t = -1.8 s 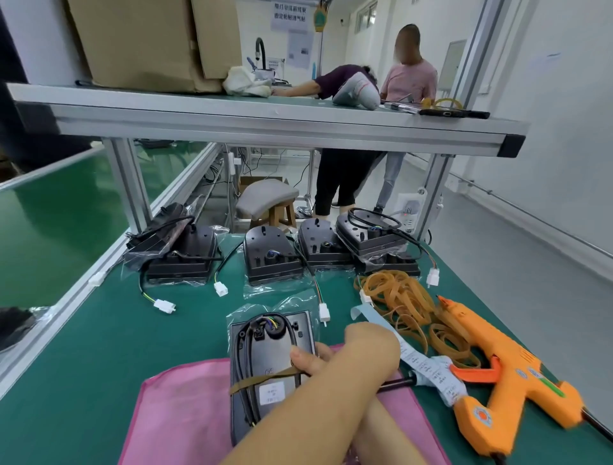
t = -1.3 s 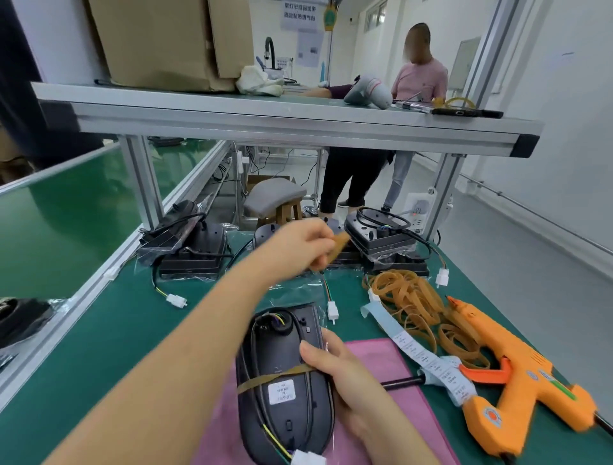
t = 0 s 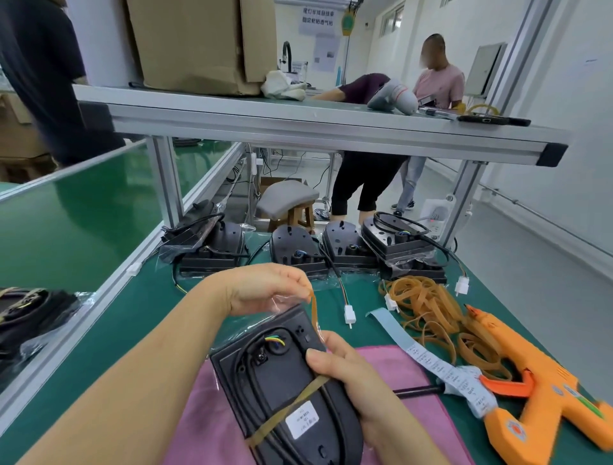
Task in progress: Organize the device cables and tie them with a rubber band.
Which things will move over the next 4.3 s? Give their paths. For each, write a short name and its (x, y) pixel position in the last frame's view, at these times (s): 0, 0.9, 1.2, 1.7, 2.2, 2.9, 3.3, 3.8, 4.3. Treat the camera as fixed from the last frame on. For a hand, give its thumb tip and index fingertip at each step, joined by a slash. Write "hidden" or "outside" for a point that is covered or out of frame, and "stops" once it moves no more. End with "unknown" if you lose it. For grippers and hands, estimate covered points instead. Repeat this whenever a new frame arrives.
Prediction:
black device with cable: (287, 395) (337, 382) (326, 389) (341, 378) (342, 383) (312, 383) (313, 390) (314, 396) (318, 390)
tan rubber band: (313, 309) (301, 311) (301, 312) (340, 324) (332, 330) (311, 333) (312, 340) (314, 345) (317, 341)
left hand: (309, 302)/(308, 302) (264, 336)/(262, 328) (274, 277)/(260, 301) (314, 318)/(304, 320) (279, 332)/(280, 325) (296, 359)/(306, 348) (293, 363)/(306, 352) (291, 375)/(305, 360) (290, 385)/(303, 355)
right hand: (299, 370)/(294, 349) (355, 350)/(352, 330) (343, 358)/(346, 338) (354, 337)/(345, 339) (362, 345)/(349, 342) (325, 347)/(341, 335) (327, 363)/(348, 330) (335, 373)/(354, 352) (335, 366)/(362, 360)

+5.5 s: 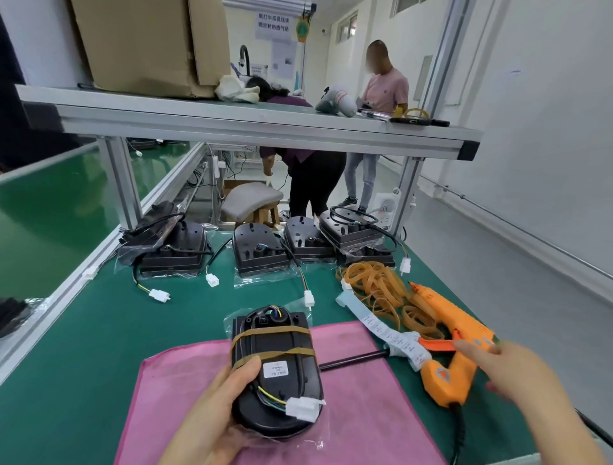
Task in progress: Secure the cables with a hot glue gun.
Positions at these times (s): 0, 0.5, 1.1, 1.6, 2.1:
black device with cable: (276, 370) (278, 367) (275, 359) (266, 349) (268, 345)
tan rubber band: (272, 330) (273, 326) (271, 319) (260, 312) (261, 312)
orange hot glue gun: hidden hidden (442, 291) (374, 303) (373, 314)
left hand: (263, 363)/(264, 355) (266, 366)/(278, 350) (263, 359)/(271, 347) (256, 347)/(264, 335) (257, 341)/(264, 333)

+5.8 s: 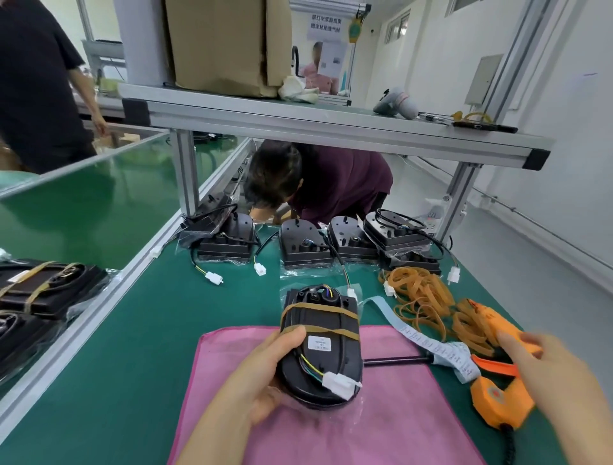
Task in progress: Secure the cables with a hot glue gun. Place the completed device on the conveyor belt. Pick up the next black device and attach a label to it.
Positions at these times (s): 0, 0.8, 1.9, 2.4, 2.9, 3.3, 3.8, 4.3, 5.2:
black device with cable: (320, 345) (272, 295) outside outside (89, 263) stops
tan rubber band: (320, 307) (306, 290) outside outside hidden hidden hidden hidden hidden
orange hot glue gun: (517, 353) (532, 360) stops
black device with cable: (396, 232) (396, 232) (396, 232) (396, 232) (396, 232) (392, 237) (385, 222) (353, 229) (302, 321)
left hand: (308, 335)/(317, 331) (232, 294)/(255, 295) outside unknown
right hand: (499, 297)/(497, 318) (306, 273)/(285, 282) outside (30, 290)/(38, 307) (330, 243)/(328, 238) (390, 258)/(398, 220) (391, 247)/(393, 218) (339, 250)/(358, 219) (344, 353)/(315, 330)

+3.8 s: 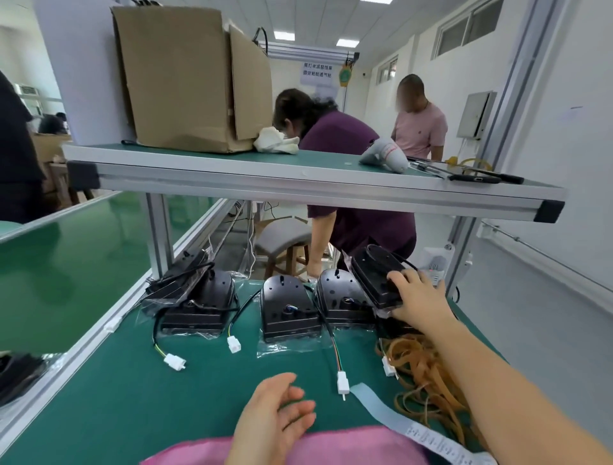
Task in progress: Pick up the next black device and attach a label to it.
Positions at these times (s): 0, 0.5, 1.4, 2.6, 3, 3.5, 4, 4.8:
black device with cable: (381, 276) (341, 296) (272, 441) (269, 462) stops
strip of white labels: (421, 433) (421, 433) (421, 433) (421, 433) (421, 433) outside outside outside
left hand: (290, 378)/(297, 381) (294, 458)/(294, 418) (244, 440)/(265, 435) (253, 427)/(230, 430) (271, 438)/(278, 401) (310, 460)/(325, 431) (311, 463)/(326, 433) (416, 395)/(418, 392)
right hand: (389, 312)/(389, 277) (322, 333)/(344, 290) outside (328, 365)/(329, 377) (380, 386)/(361, 363) (415, 410)/(429, 422) (410, 449)/(420, 440) (417, 407)/(416, 408)

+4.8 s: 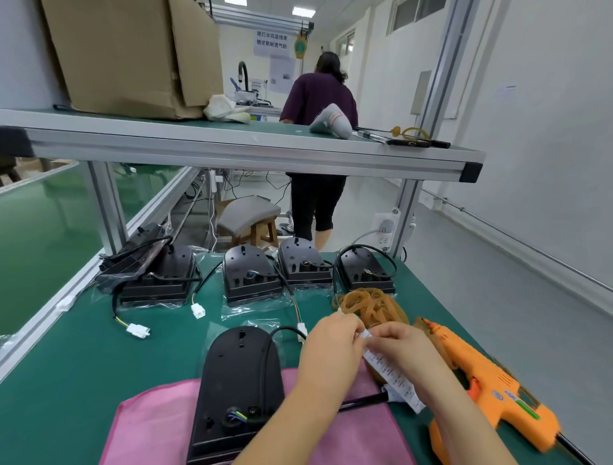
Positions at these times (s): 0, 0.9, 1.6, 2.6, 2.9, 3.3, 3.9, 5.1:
strip of white labels: (381, 364) (384, 365) (361, 371) (376, 391) stops
small white label sticker: hidden (365, 340) hidden (247, 340) (243, 355) (245, 352) (248, 362) (242, 364)
left hand: (361, 328)/(363, 326) (364, 366)/(357, 363) (322, 336)/(317, 348) (237, 334)/(231, 342) (244, 346)/(234, 354) (243, 343)/(234, 354) (238, 350)/(236, 360) (221, 344)/(220, 349)
right hand: (363, 339)/(361, 339) (363, 340)/(357, 342) (349, 334)/(349, 345) (248, 340)/(253, 347) (241, 353)/(247, 358) (246, 350)/(250, 354) (255, 350)/(256, 362) (278, 373)/(263, 362)

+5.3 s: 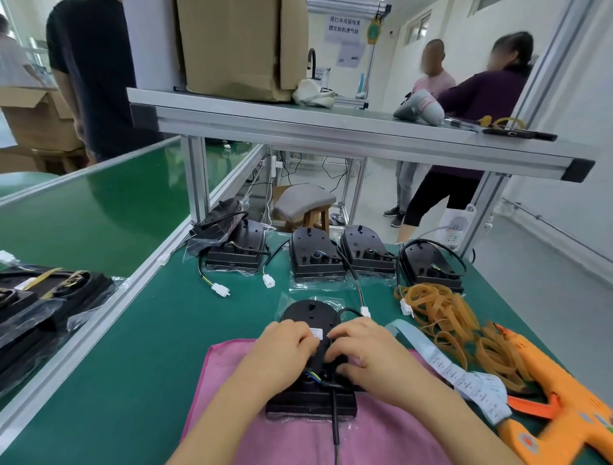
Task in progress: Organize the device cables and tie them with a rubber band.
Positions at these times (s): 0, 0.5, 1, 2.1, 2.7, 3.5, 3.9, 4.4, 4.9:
black device with cable: (311, 360) (313, 357) (313, 358) (314, 358) (318, 359) (311, 357) (311, 356) (309, 353) (317, 334)
small white label sticker: (316, 334) (319, 331) hidden hidden (318, 334) (311, 331) (309, 329) (307, 327) (322, 311)
left hand: (311, 333)/(307, 348) (344, 382)/(329, 371) (334, 350)/(329, 354) (322, 324)/(321, 325) (328, 272)/(325, 276) (248, 290)/(247, 299) (246, 335)/(232, 335) (309, 347)/(280, 352) (308, 324)/(284, 311)
right hand: (332, 364)/(317, 353) (359, 369)/(359, 366) (358, 358)/(354, 355) (366, 345)/(358, 327) (364, 356)/(356, 356) (350, 330)/(348, 322) (331, 319)/(340, 332) (323, 313)/(324, 325) (337, 306)/(332, 315)

